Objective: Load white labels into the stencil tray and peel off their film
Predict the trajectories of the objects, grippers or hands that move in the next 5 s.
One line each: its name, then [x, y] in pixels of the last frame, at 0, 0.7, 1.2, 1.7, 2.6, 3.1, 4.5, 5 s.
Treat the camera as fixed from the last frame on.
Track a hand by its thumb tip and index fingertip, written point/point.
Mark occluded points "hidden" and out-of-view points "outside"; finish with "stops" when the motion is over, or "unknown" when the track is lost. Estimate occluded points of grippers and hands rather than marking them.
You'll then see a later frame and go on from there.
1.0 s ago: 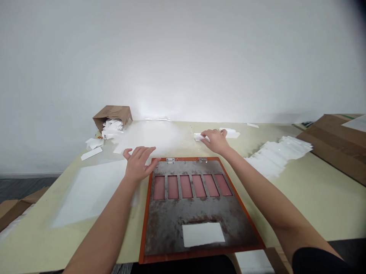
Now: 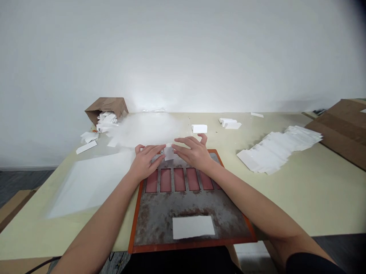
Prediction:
white label: hidden [208, 149] [222, 175] [222, 176] [220, 177] [219, 181] stops
right hand: [177, 149]/[172, 148] [214, 145]/[215, 143] [221, 167]/[221, 165] [222, 168]/[221, 166] [221, 168]/[219, 166] [193, 157]/[186, 152] [208, 163]/[209, 163] [209, 168]/[210, 167]

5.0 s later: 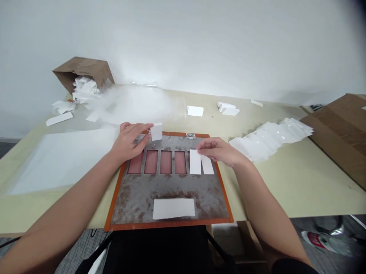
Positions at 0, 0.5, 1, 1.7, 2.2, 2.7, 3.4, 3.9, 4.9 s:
right hand: [197, 153]/[199, 152] [196, 153]/[197, 153] [195, 153]/[195, 155] [196, 155]/[196, 155] [196, 156]/[196, 157] [196, 171]/[197, 166] [190, 159]/[190, 156] [169, 138]/[160, 129] [182, 152]/[184, 151]

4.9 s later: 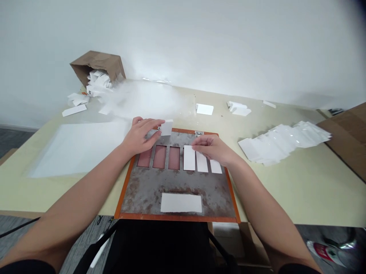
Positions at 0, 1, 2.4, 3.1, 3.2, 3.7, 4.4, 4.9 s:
white label: hidden hidden hidden hidden hidden hidden [168, 134] [176, 156]
right hand: [191, 149]/[192, 148] [191, 149]/[193, 149] [190, 150]/[190, 152] [190, 160]/[192, 157] [190, 162]/[192, 158] [189, 157]/[189, 153] [177, 135]/[176, 136] [180, 146]/[182, 147]

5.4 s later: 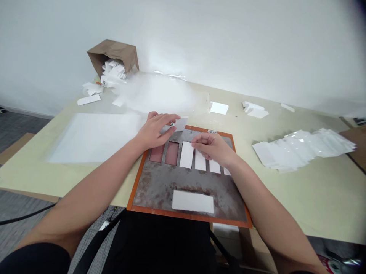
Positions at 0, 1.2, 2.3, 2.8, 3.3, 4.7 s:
right hand: [190, 144]/[192, 145] [190, 144]/[193, 146] [190, 147]/[191, 149] [192, 145]/[193, 149] [192, 145]/[193, 149] [186, 158]/[188, 152]

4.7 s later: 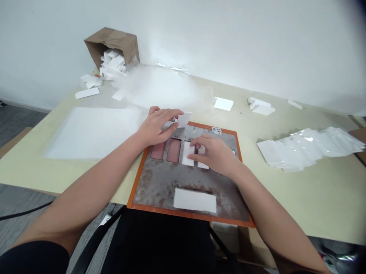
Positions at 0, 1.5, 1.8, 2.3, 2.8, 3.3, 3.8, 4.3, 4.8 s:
small stack of white labels: [184, 119] [184, 120] [183, 120] [183, 120] [184, 120] [181, 115] [156, 132] [159, 146] [159, 146]
white label: hidden hidden hidden hidden hidden [187, 129] [176, 148] stops
left hand: [177, 124]/[182, 116] [177, 124]/[182, 116] [177, 124]/[182, 116] [177, 124]/[182, 116] [177, 125]/[183, 116] [178, 112]/[178, 109] [158, 126]/[155, 120] [162, 138]/[159, 135] [161, 138]/[159, 135]
right hand: [189, 155]/[191, 149] [188, 155]/[191, 149] [188, 155]/[191, 149] [193, 132]/[192, 116] [194, 125]/[190, 117] [195, 125]/[196, 125] [179, 138]/[181, 139] stops

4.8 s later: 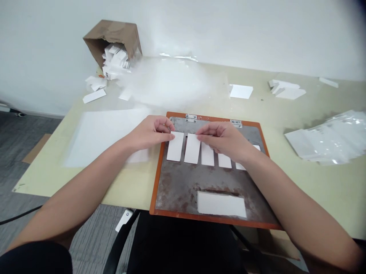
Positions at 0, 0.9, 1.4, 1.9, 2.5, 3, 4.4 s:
left hand: [177, 138]/[173, 134] [177, 139]/[173, 135] [176, 138]/[173, 136] [177, 137]/[173, 136] [175, 139]/[172, 136] [176, 148]/[174, 138] [176, 137]/[172, 131]
right hand: [195, 137]/[196, 138] [195, 137]/[196, 138] [195, 137]/[195, 138] [195, 138]/[194, 138] [196, 139]/[194, 138] [193, 155]/[192, 147] [227, 213]/[220, 197]

